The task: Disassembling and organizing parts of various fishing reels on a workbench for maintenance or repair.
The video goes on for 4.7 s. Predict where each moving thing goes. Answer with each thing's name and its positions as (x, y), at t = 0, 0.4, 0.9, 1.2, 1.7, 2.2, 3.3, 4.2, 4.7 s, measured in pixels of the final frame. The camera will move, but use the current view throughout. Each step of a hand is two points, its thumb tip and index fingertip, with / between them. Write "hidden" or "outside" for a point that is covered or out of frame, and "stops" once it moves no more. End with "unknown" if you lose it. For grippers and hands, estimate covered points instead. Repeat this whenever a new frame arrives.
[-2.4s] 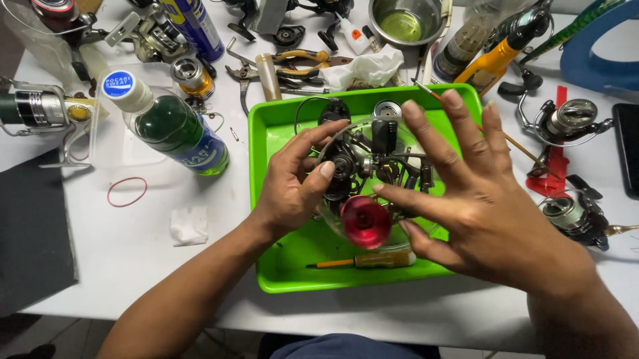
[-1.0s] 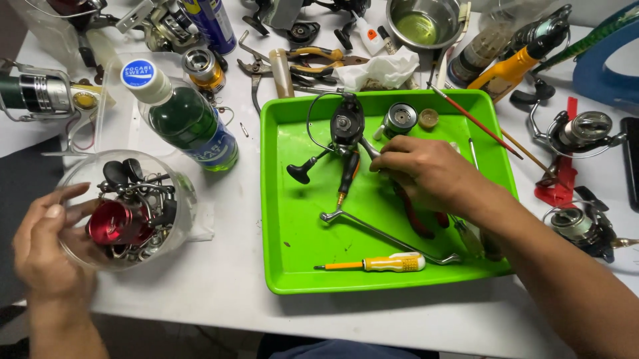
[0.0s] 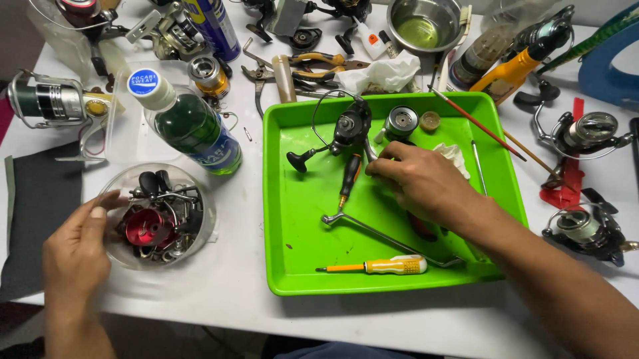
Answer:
clear round plastic container of reel parts: (158, 216) (156, 249) (388, 174) (379, 181) (378, 177) (386, 197) (385, 193) (382, 207) (379, 227)
red metal reel spool: (146, 227) (146, 267) (373, 190) (357, 188) (359, 188) (391, 213) (430, 201) hidden hidden
left hand: (97, 211)/(117, 193) (87, 231)/(109, 200) (330, 132)/(342, 124) (327, 145)/(339, 134) (325, 148)/(336, 132) (340, 164)/(352, 147) (335, 163)/(345, 143) (350, 172)/(361, 154) (362, 184)/(372, 170)
right hand: (387, 182)/(370, 170) (377, 188)/(370, 163) (404, 254)/(403, 238) (396, 229)/(379, 214) (403, 218)/(397, 206) (391, 227)/(379, 188) (422, 223)/(417, 170) (362, 237)/(368, 177) (364, 238)/(367, 217)

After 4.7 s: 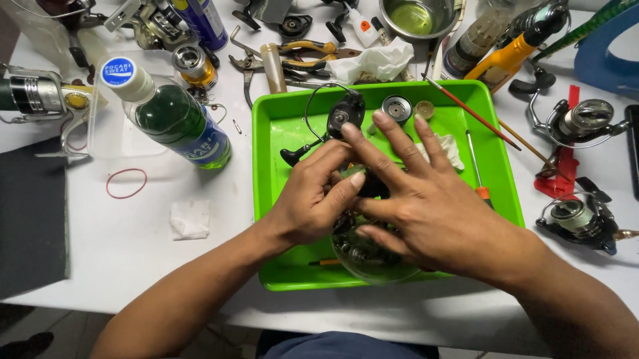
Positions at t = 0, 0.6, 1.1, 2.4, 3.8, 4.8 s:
clear round plastic container of reel parts: (375, 221) (373, 225) (368, 210) (373, 192) (371, 124) (388, 164)
left hand: (358, 177)/(368, 163) (350, 165)/(363, 153) (340, 157)/(354, 141) (331, 151)/(346, 136) (329, 144)/(302, 98) (345, 165)/(343, 121)
right hand: (360, 232)/(363, 210) (353, 236)/(347, 209) (358, 196)/(360, 168) (374, 256)/(346, 220) (416, 185)/(424, 112) (406, 152)/(399, 109)

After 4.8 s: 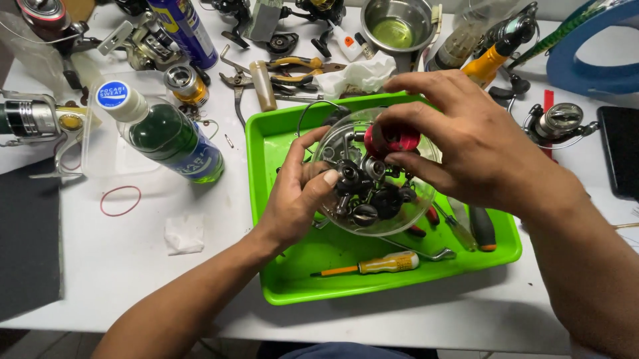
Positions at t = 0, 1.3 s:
clear round plastic container of reel parts: (374, 173) (351, 135)
red metal reel spool: (392, 139) (379, 213)
left hand: (333, 175)/(330, 133) (317, 171)/(290, 112)
right hand: (390, 161)/(380, 120) (407, 208)/(399, 160)

